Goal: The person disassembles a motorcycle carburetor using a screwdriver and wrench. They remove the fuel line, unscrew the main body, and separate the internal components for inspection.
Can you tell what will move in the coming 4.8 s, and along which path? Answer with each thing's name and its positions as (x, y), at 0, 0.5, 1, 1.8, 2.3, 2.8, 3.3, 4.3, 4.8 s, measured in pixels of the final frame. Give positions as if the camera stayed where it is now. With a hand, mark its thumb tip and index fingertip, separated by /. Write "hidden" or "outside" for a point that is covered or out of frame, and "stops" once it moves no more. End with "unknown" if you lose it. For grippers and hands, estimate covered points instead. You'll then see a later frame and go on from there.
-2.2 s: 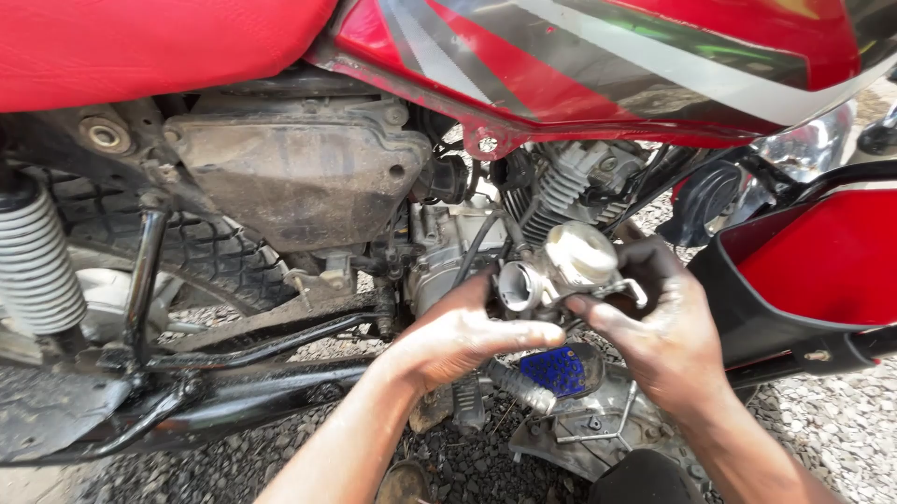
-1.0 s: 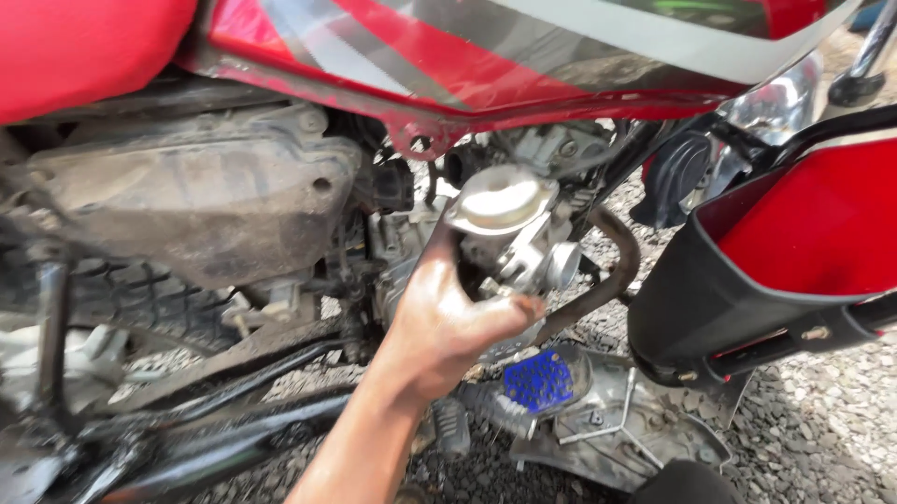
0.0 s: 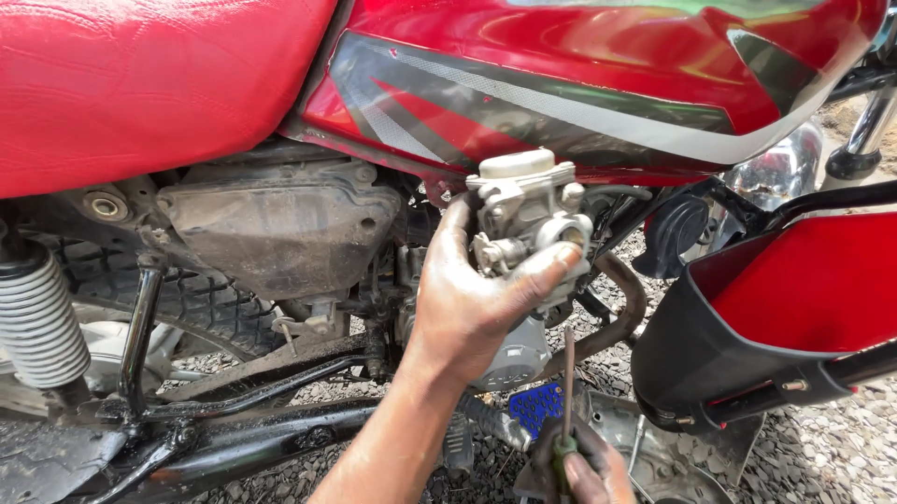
silver carburetor with hoses: (527, 217) (486, 234) (479, 234) (477, 235) (478, 235) (491, 236) (497, 252) (495, 276) (438, 295)
yellow-handled screwdriver: (566, 437) (530, 439) (526, 443) (523, 447) (527, 479) (534, 430) (553, 454) (524, 466) hidden
left hand: (567, 260)/(528, 202) (520, 278)/(499, 199) (512, 271)/(487, 207) (506, 265)/(490, 204) (501, 266)/(490, 218) (522, 279)/(496, 212) (528, 294)/(507, 227) (527, 325)/(511, 250) (474, 335)/(455, 236)
right hand: (564, 451)/(543, 474) (534, 447)/(521, 430) (532, 448)/(511, 434) (526, 449)/(506, 475) (518, 469)/(516, 461) (548, 437)/(520, 449) (528, 459)/(550, 457) (529, 466)/(512, 482) unknown

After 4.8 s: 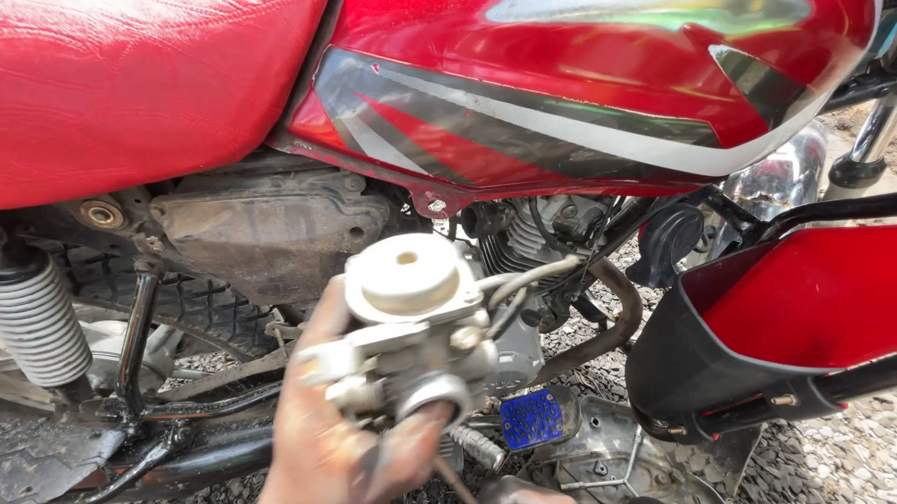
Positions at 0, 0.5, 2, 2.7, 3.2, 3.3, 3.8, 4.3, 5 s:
silver carburetor with hoses: (409, 336) (528, 347) (594, 247) (612, 264) (625, 268) (627, 271) (626, 269) stops
yellow-handled screwdriver: hidden hidden (598, 434) (585, 434) (588, 441) (600, 440) (604, 441) (614, 441) (610, 475)
left hand: (446, 383)/(431, 268) (521, 423)/(509, 238) (606, 293)/(600, 258) (634, 313)/(636, 270) (643, 319)/(638, 249) (646, 324)/(636, 246) (646, 321)/(637, 249) (641, 309)/(617, 236) (651, 327)/(619, 233)

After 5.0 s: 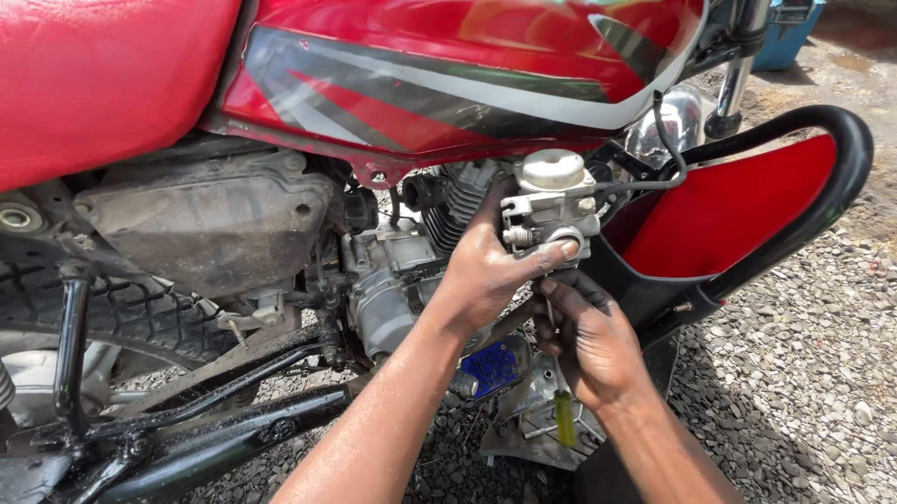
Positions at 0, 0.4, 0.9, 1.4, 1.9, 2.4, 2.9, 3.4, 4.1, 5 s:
silver carburetor with hoses: (554, 204) (557, 209) (571, 209) (569, 225) (543, 209) (515, 215) (515, 218) (499, 217) (502, 218) (510, 216)
yellow-handled screwdriver: (562, 392) (565, 450) outside (562, 428) (533, 380) (571, 392) (556, 395) (540, 371) (539, 380) (543, 388)
left hand: (579, 254)/(544, 181) (578, 251)/(554, 183) (588, 255)/(568, 182) (570, 278)/(582, 223) (536, 253)/(523, 236) (527, 231)/(513, 202) (509, 240)/(530, 221) (489, 242)/(514, 204) (490, 239)/(507, 200) (502, 240)/(526, 213)
right hand: (542, 284)/(546, 290) (591, 373)/(578, 384) (576, 417)/(561, 448) (586, 317)/(554, 295) (542, 279)/(566, 239) (518, 366)/(514, 374) (561, 389)/(528, 416) (538, 348)/(535, 389) (546, 346)/(533, 403) (545, 361)/(536, 359)

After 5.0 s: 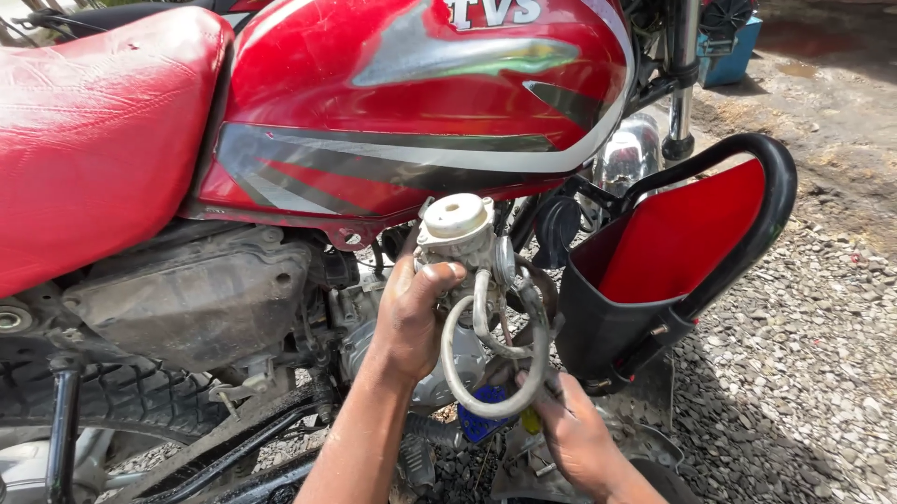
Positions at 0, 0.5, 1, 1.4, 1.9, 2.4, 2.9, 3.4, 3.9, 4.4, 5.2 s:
silver carburetor with hoses: (462, 245) (489, 255) (489, 251) (496, 250) (514, 251) (513, 250) (523, 251) (522, 250) (513, 250) stops
yellow-handled screwdriver: (527, 406) (541, 408) (530, 400) (547, 400) (527, 392) (538, 396) (539, 386) (544, 381) (559, 389) (554, 411) outside
left hand: (456, 267)/(479, 240) (490, 278)/(498, 244) (497, 278)/(484, 229) (503, 277)/(487, 221) (527, 276)/(510, 225) (526, 272)/(506, 223) (538, 272)/(512, 225) (537, 269)/(508, 229) (530, 265)/(504, 227) (526, 266)/(493, 228) (518, 271)/(497, 223)
right hand: (525, 379)/(518, 379) (517, 372)/(524, 322) (520, 372)/(512, 375) (530, 367)/(520, 355) (535, 362)/(526, 347) (524, 359)/(536, 339) (542, 350)/(537, 330) (551, 343)/(542, 334) (560, 329)/(554, 293) (555, 316)/(548, 303) (579, 423)/(563, 437)

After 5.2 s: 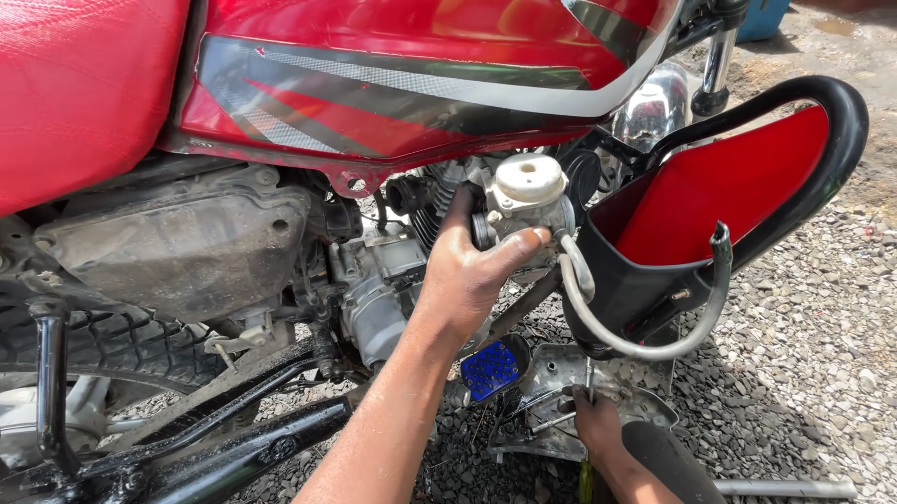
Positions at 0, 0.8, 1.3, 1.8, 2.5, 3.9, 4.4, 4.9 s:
silver carburetor with hoses: (528, 204) (514, 228) (493, 212) (527, 225) (554, 191) (521, 210) stops
yellow-handled screwdriver: (587, 465) (539, 408) (625, 410) hidden hidden (579, 362) (560, 367) (558, 375)
left hand: (540, 231)/(515, 178) (493, 248)/(489, 194) (449, 220)/(462, 184) (463, 206)/(508, 201) (454, 277)/(463, 285) (485, 196)/(511, 195) (485, 195)/(516, 185) (480, 196)/(519, 184)
right hand: (578, 386)/(562, 399) (533, 327)/(525, 293) (598, 318)/(595, 323) (519, 295)/(547, 200) (521, 246)/(612, 161) (572, 348)/(555, 354) (550, 319)/(547, 349) (545, 319)/(512, 321)

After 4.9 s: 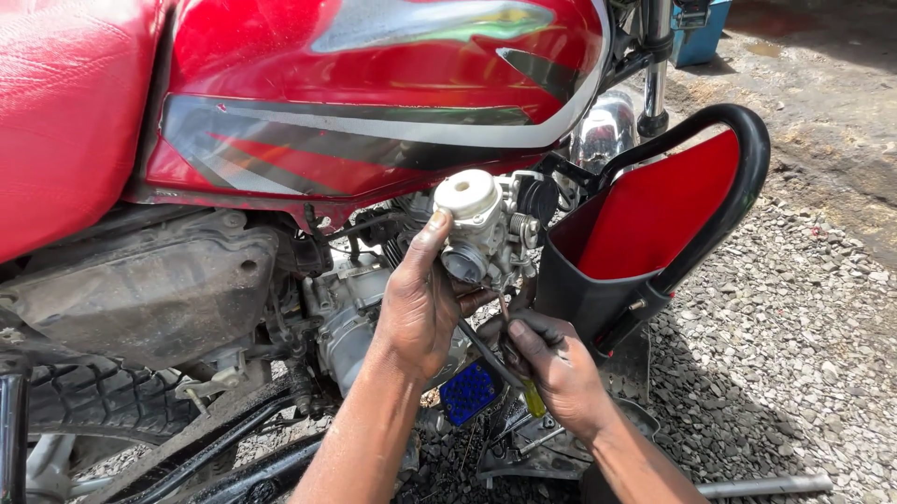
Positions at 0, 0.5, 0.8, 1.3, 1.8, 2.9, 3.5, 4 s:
silver carburetor with hoses: (479, 228) (478, 225) (476, 225) (486, 238) (491, 239) (517, 257) (493, 247) (493, 249)
yellow-handled screwdriver: (528, 381) (577, 387) (588, 402) (536, 388) (534, 398) (562, 387) (543, 392) (544, 385)
left hand: (439, 216)/(477, 203) (439, 214)/(471, 206) (437, 217)/(469, 210) (448, 228)/(477, 214) (450, 229)/(480, 213) (488, 258)/(484, 244) (464, 244)/(475, 235) (465, 244)/(480, 237)
right hand: (512, 327)/(482, 333) (555, 373)/(539, 353) (552, 398)/(550, 372) (531, 387)/(531, 416) (543, 383)/(538, 447) (532, 379)/(541, 381) (537, 365)/(519, 373) (535, 346)/(517, 344)

